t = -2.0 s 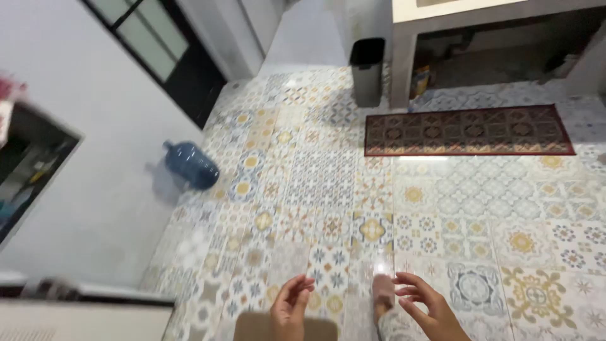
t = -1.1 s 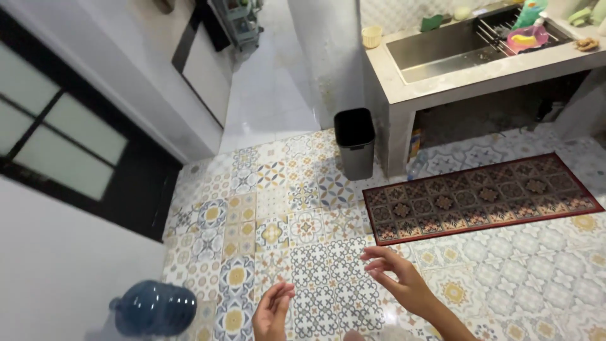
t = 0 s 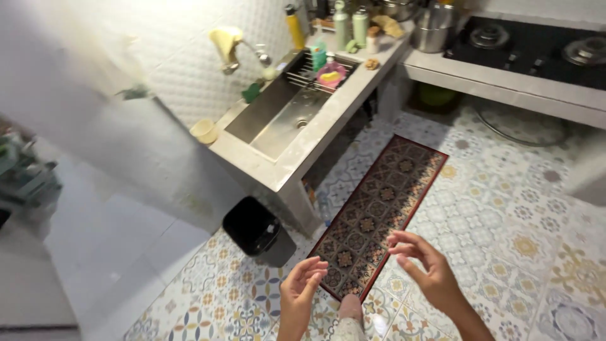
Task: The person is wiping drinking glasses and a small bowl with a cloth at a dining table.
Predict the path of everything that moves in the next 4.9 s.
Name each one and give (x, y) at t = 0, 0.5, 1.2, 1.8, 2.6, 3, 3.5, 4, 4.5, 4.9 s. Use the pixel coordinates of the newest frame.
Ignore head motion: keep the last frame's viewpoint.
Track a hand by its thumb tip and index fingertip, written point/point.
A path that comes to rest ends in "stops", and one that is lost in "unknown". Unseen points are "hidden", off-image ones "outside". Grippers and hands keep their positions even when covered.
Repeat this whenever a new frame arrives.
left hand: (318, 271)/(317, 256) (357, 191)/(361, 185) (404, 99)/(406, 98) (403, 35)/(404, 34) (388, 4)/(385, 4) (371, 0)/outside (356, 8)/(353, 8) outside outside outside
right hand: (399, 259)/(395, 234) (439, 218)/(446, 203) (465, 107)/(466, 99) (450, 20)/(448, 17) outside outside outside outside outside outside

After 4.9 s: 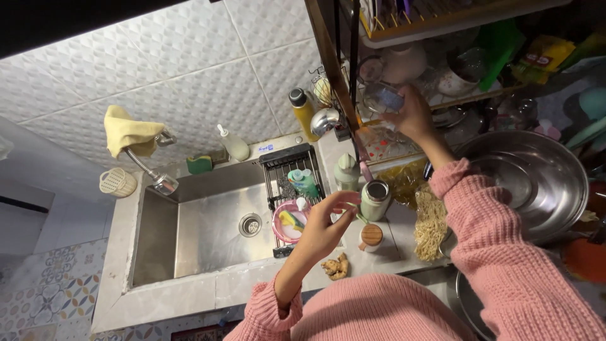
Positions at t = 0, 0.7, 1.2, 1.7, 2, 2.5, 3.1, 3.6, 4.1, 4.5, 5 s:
clear bowl with pale blue patterned rim: (383, 99) (400, 103) (375, 174) (340, 191) (332, 197) (360, 175) (365, 193) (364, 215) hidden hidden hidden
purple patterned bowl with yellow rim: (404, 64) (404, 64) (404, 64) (404, 64) (395, 68) (399, 67) (425, 130) (370, 198) (353, 204) (347, 205) (331, 212)
left hand: (355, 212)/(359, 199) (367, 186)/(372, 177) (354, 162)/(374, 165) (320, 191)/(328, 180) (310, 196)/(318, 185) (343, 167)/(351, 162) (350, 188)/(357, 175) (341, 194)/(345, 186) (323, 197)/(337, 190) (317, 199)/(331, 188) (301, 207)/(314, 196)
right hand: (379, 116)/(397, 95) (399, 124)/(413, 94) (388, 203)/(393, 177) (403, 107)/(400, 59) (399, 78)/(403, 51) (408, 80)/(411, 78) (444, 140)/(440, 133) (394, 199)/(387, 205) (376, 201)/(368, 189) (387, 170)/(390, 158) (452, 69)/(455, 69)

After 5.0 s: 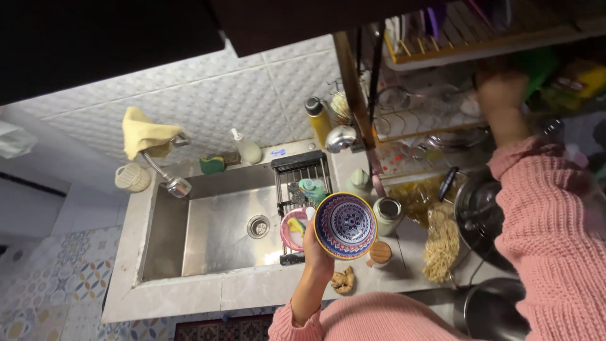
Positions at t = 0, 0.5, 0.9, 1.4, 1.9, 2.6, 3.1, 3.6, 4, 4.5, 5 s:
purple patterned bowl with yellow rim: (346, 225) (345, 228) (361, 221) (365, 236) (358, 242) (366, 245) (353, 251) (354, 252) (353, 252) (365, 253) (370, 251)
clear textured drinking glass: hidden (488, 82) (476, 152) (380, 242) (356, 242) (362, 247) (350, 252) (349, 253) (349, 252) (360, 252) (367, 250)
clear textured drinking glass: (499, 83) (499, 83) (499, 83) (499, 83) (499, 83) (499, 83) (499, 83) (504, 83) (509, 83) (515, 82) (510, 185)
left hand: (315, 218)/(329, 207) (316, 218)/(331, 208) (330, 211)/(345, 203) (334, 219)/(350, 216) (326, 225)/(342, 220) (330, 231)/(350, 225) (325, 233)/(346, 226) (322, 234)/(342, 225) (321, 237)/(340, 227) (334, 234)/(356, 226) (337, 230)/(359, 226)
right hand: (481, 81)/(485, 81) (495, 105)/(497, 98) (483, 175)/(489, 171) (390, 270)/(401, 257) (364, 267)/(372, 251) (353, 270)/(383, 221) (417, 218)/(437, 180) (514, 102)/(496, 81) (502, 85)/(490, 61) (536, 94)/(527, 74) (482, 215)/(503, 185)

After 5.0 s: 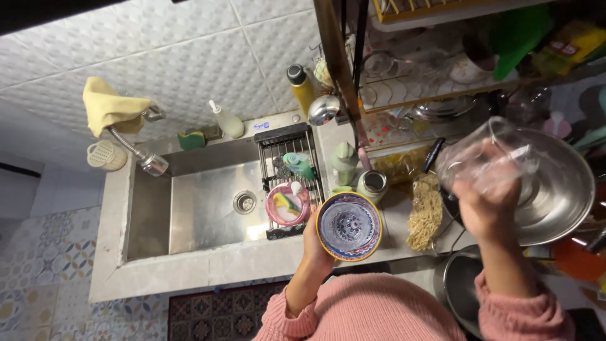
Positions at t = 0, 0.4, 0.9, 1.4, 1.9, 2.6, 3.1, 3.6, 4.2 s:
purple patterned bowl with yellow rim: (348, 226) (348, 238) (340, 243) (343, 253) (350, 255) (346, 226) (350, 217) (352, 222) (352, 224)
clear textured drinking glass: (347, 225) (345, 236) (341, 244) (344, 253) (347, 262) (343, 225) (349, 213) (351, 220) (352, 221)
clear textured drinking glass: (486, 161) (372, 227) (337, 240) (345, 265) (344, 271) (339, 222) (348, 208) (350, 215) (353, 218)
left hand: (316, 207)/(339, 202) (321, 215)/(342, 212) (318, 218)/(339, 215) (326, 226)/(346, 228) (329, 227)/(348, 232) (325, 198)/(344, 198) (326, 190)/(345, 192) (329, 193)/(346, 194) (328, 194)/(347, 198)
right hand: (458, 189)/(481, 159) (355, 266)/(360, 206) (336, 270)/(333, 214) (345, 299)/(341, 234) (408, 252)/(363, 182) (412, 88)/(450, 68) (411, 79)/(453, 67) (409, 72)/(452, 50) (416, 79)/(439, 52)

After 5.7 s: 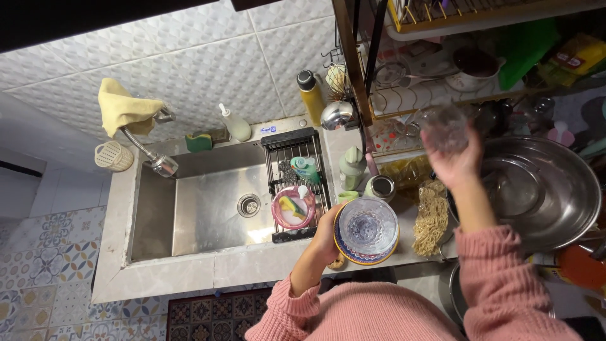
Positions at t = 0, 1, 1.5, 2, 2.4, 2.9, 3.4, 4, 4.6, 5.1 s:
purple patterned bowl with yellow rim: (366, 233) (361, 242) (345, 255) (252, 313) outside outside outside outside outside outside
clear textured drinking glass: (366, 231) (361, 239) (345, 252) (250, 310) outside outside outside outside outside outside
clear textured drinking glass: (367, 227) (361, 236) (349, 245) (250, 300) outside outside outside outside outside outside
clear textured drinking glass: (445, 130) (443, 221) (389, 224) (252, 283) outside outside outside outside outside outside
left hand: (342, 203)/(360, 206) (335, 213)/(357, 216) (314, 233)/(334, 226) (214, 304)/(232, 286) outside outside outside outside outside outside
right hand: (465, 119)/(442, 114) (468, 238)/(423, 205) (416, 234)/(370, 208) (287, 277)/(252, 254) outside outside outside outside outside outside

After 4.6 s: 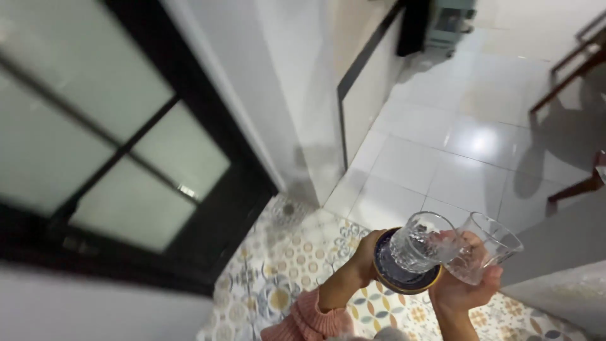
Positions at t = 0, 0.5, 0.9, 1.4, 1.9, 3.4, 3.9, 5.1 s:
purple patterned bowl with yellow rim: (407, 262) (421, 135) (441, 128) (498, 69) (584, 23) outside outside outside
clear textured drinking glass: (409, 254) (427, 131) (448, 125) (506, 66) (592, 20) outside outside outside
clear textured drinking glass: (426, 240) (444, 125) (464, 122) (525, 63) outside outside outside outside
clear textured drinking glass: (481, 248) (488, 163) (502, 110) (555, 53) outside outside outside outside
left hand: (387, 229)/(406, 233) (385, 145)/(421, 122) (440, 103)/(453, 113) (502, 50)/(508, 63) (589, 5)/(600, 16) outside outside outside
right hand: (501, 270)/(461, 240) (495, 175)/(474, 157) (507, 116)/(500, 105) (557, 55)/(553, 54) outside outside outside outside

